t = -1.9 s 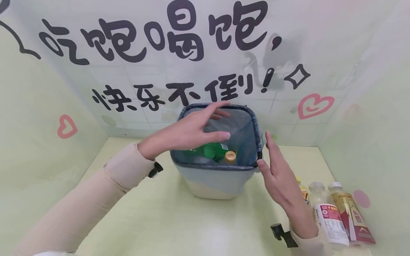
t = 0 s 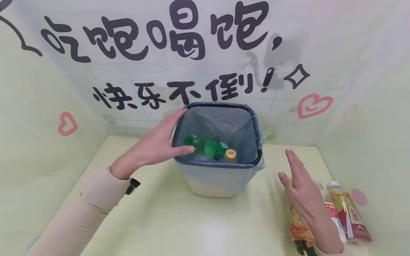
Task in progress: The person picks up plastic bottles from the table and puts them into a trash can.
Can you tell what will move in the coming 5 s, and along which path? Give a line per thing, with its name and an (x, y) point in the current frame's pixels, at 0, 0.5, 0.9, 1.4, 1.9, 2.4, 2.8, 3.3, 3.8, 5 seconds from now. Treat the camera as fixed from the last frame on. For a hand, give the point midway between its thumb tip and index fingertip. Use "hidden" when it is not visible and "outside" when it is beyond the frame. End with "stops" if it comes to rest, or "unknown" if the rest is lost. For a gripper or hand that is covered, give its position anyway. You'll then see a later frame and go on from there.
yellow-capped iced tea bottle: (299, 222) (299, 222) (299, 222) (299, 222) (299, 222) (290, 211) (288, 213) (292, 198) (292, 187) (289, 141)
left hand: (185, 128) (187, 134) (188, 136) (190, 139) (187, 137) unknown
right hand: (276, 161) (280, 168) (287, 173) (280, 184) (280, 189) (281, 191) (281, 191) (287, 174) (287, 162) (295, 123)

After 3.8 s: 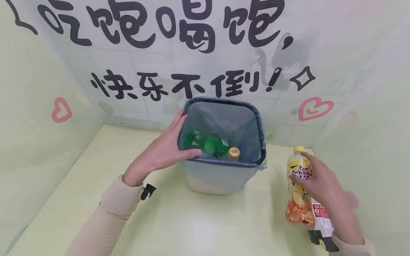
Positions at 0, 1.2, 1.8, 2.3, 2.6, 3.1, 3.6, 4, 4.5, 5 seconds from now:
yellow-capped iced tea bottle: (300, 188) (305, 142) (302, 126) (290, 105) (277, 94) (253, 91) (231, 85) (219, 84) (202, 83) (206, 135)
right hand: (289, 163) (303, 124) (300, 108) (288, 87) (272, 76) (246, 74) (223, 68) (208, 68) (191, 65) (190, 74)

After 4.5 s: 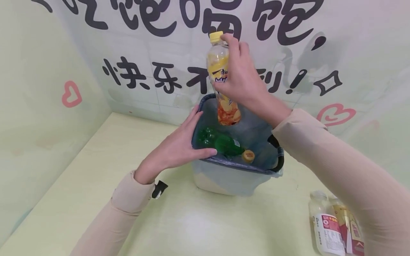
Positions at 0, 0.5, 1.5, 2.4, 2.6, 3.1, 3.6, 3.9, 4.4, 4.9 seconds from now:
yellow-capped iced tea bottle: (224, 80) (221, 135) stops
right hand: (214, 59) (211, 69) (250, 84) (284, 101) (292, 108) (310, 133) (316, 141) (321, 152) (327, 168) (329, 184)

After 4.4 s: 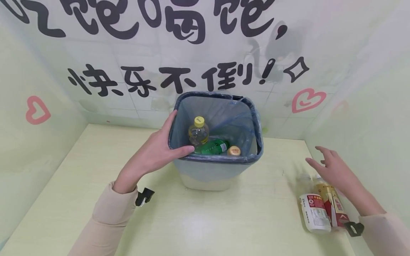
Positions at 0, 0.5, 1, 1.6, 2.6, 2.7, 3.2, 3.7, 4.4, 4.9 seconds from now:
clear bottle with white and red label: (313, 204) (313, 204) (313, 204) (309, 204) (308, 202) (310, 199) (311, 187) (306, 178) (304, 170) (302, 161)
right hand: (304, 153) (308, 168) (306, 173) (296, 185) (295, 183) (296, 180) (300, 170) (297, 162) (297, 153) (293, 145)

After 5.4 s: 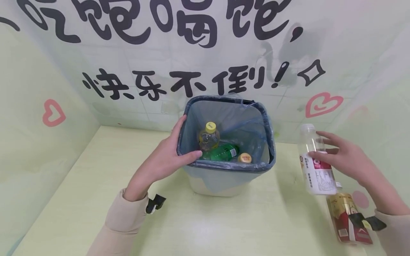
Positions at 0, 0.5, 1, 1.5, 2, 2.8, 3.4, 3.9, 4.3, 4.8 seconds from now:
clear bottle with white and red label: (316, 161) (316, 155) (317, 147) (309, 140) (306, 131) (295, 116) (269, 106) (243, 110) (238, 114) (227, 131)
right hand: (306, 143) (305, 136) (305, 128) (296, 121) (293, 112) (280, 96) (254, 87) (225, 94) (220, 99) (226, 101)

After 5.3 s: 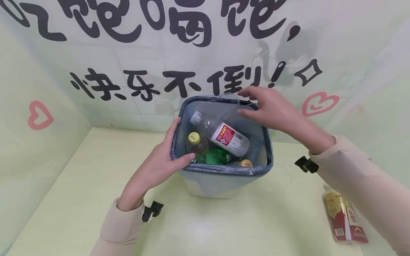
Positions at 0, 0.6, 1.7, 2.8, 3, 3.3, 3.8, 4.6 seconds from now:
right hand: (233, 104) (256, 111) (281, 125) (299, 140) (304, 145) (315, 154) (321, 159) (332, 171)

